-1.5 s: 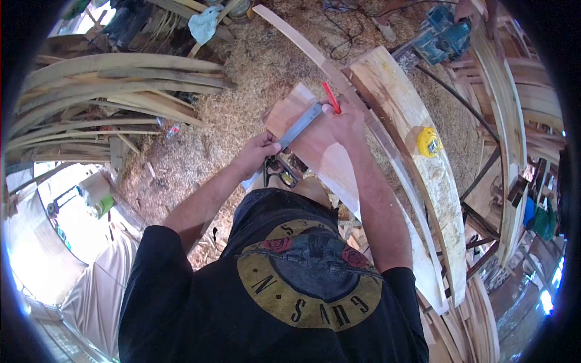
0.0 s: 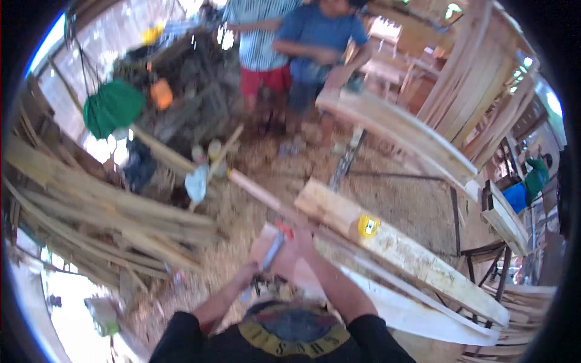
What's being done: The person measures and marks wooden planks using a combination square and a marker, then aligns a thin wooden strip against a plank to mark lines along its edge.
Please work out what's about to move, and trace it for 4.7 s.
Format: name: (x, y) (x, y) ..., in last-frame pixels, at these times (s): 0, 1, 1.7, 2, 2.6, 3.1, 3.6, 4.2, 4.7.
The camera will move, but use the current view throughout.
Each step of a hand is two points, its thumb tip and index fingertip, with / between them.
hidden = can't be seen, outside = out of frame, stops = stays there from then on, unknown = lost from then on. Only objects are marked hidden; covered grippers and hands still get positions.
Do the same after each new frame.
metal combination square: (269, 259) (257, 272) stops
red marker pencil: (284, 230) (278, 242) (273, 245) (273, 244) (302, 234) (292, 247) (296, 242) stops
left hand: (263, 269)/(266, 267) (253, 277)/(257, 274) stops
right hand: (286, 235)/(292, 237) (281, 246)/(283, 241) (276, 249)/(276, 244) (275, 249)/(275, 242) (290, 233)/(287, 238) (282, 249)/(280, 244) stops

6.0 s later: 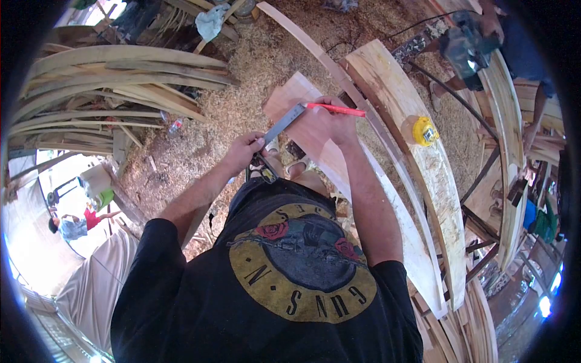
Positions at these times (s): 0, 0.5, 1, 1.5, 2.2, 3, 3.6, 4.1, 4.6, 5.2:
metal combination square: (271, 136) (271, 135) (272, 134) (272, 135) (273, 134) (286, 127) stops
red marker pencil: (337, 109) (337, 109) (336, 110) (332, 113) (331, 113) (354, 108) (337, 103) (340, 107) stops
left hand: (262, 139)/(266, 138) (263, 138)/(268, 139) (262, 139)/(267, 138) (263, 140)/(267, 138) (263, 140)/(266, 137) (276, 132)/(274, 133) (279, 124)/(273, 124) (277, 127)/(275, 127) stops
right hand: (316, 109)/(316, 104) (316, 108)/(316, 103) (317, 109)/(315, 103) (316, 109)/(314, 103) (313, 111)/(312, 105) (336, 98)/(333, 92) (323, 95)/(331, 84) stops

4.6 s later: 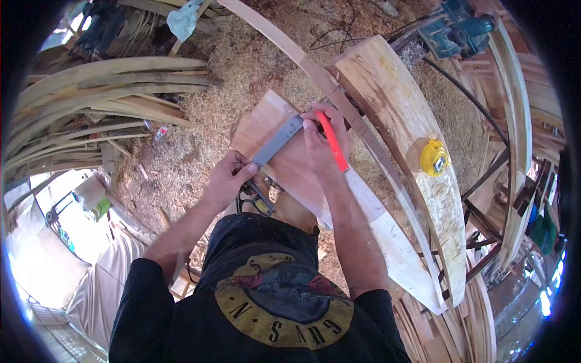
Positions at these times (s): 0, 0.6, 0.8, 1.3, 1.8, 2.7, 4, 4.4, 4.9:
red marker pencil: (331, 141) (332, 140) (331, 140) (317, 137) (311, 132) (303, 123) (323, 122) stops
right hand: (310, 123)/(316, 107) (308, 123)/(316, 109) (308, 122)/(315, 108) (306, 130)/(322, 110) (306, 128)/(319, 119) (296, 121)/(313, 107) (310, 119)/(321, 106) stops

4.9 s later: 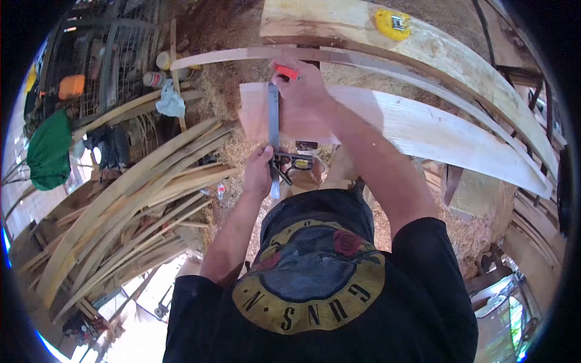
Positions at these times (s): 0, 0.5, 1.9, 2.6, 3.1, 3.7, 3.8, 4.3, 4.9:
metal combination square: (274, 141) (274, 148) (469, 264) (493, 268) (512, 268) (541, 220) (543, 210) (546, 203) (546, 201)
red marker pencil: (287, 72) (293, 78) (457, 285) (487, 281) (507, 280) (540, 232) (542, 222) (546, 213) (545, 211)
left hand: (269, 146)/(277, 147) (267, 149)/(272, 145) (469, 265)/(468, 263) (492, 271)/(491, 268) (520, 259)/(520, 257) (554, 193)/(554, 191) (554, 187)/(554, 185) stops
right hand: (277, 77)/(274, 66) (286, 70)/(289, 62) (462, 281)/(462, 280) (492, 275)/(489, 273) (511, 275)/(509, 275) (542, 225)/(540, 226) (544, 216)/(543, 217) (548, 206)/(545, 210) (547, 205)/(544, 210)

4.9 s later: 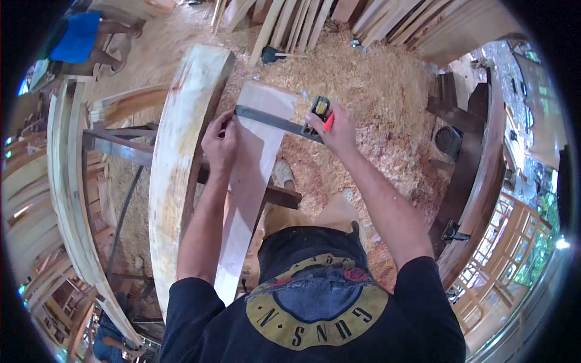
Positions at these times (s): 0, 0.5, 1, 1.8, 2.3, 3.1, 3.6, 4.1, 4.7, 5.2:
metal combination square: (290, 127) (290, 127) (292, 127) (353, 188) (366, 224) (265, 270) (256, 272) (249, 273) (246, 276) (246, 278)
red marker pencil: (329, 121) (325, 119) (321, 122) (382, 179) (390, 216) (287, 263) (279, 268) (274, 272) stops
long thin wooden strip: (170, 221) (170, 221) (170, 221) (170, 221) (170, 221) (194, 304) stops
left hand: (231, 122)/(229, 112) (237, 118)/(233, 112) (235, 115)/(231, 113) (186, 221)/(186, 213) (222, 303)/(219, 299) (199, 286)/(188, 279) (195, 283)/(188, 277) (201, 278)/(198, 272) stops
right hand: (306, 118)/(327, 118) (304, 116)/(325, 118) (304, 117)/(325, 117) (363, 175)/(367, 173) (380, 215)/(380, 216) (273, 266)/(276, 260) (266, 271)/(269, 263) (262, 274)/(263, 267) (258, 276)/(261, 270) (258, 277)/(260, 271)

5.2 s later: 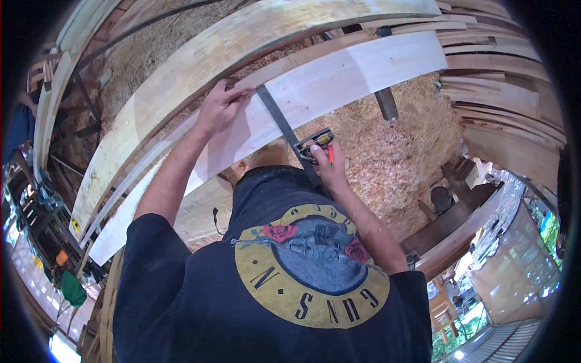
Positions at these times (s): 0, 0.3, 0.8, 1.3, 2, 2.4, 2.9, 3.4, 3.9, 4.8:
metal combination square: (292, 141) (292, 141) (292, 140) (314, 142) (388, 150) (398, 150) (396, 146) (395, 144) (397, 142) (397, 147)
red marker pencil: (330, 154) (329, 154) (329, 154) (354, 160) (410, 184) (418, 186) (416, 181) stops
long thin wooden strip: (195, 123) (194, 123) (192, 123) (192, 121) (221, 115) (227, 134) (242, 129) (250, 124) (264, 113) hidden
left hand: (241, 99)/(251, 88) (241, 98)/(250, 87) (241, 98)/(251, 86) (237, 96)/(234, 77) (241, 116)/(244, 96) (252, 130)/(235, 126) (276, 121)/(260, 115) (283, 116)/(272, 104) (294, 118)/(293, 90) unknown
right hand: (315, 146)/(316, 144) (314, 147)/(317, 146) (315, 147)/(317, 142) (336, 150)/(338, 142) (400, 167)/(406, 162) (409, 168)/(414, 164) (408, 162)/(412, 159) stops

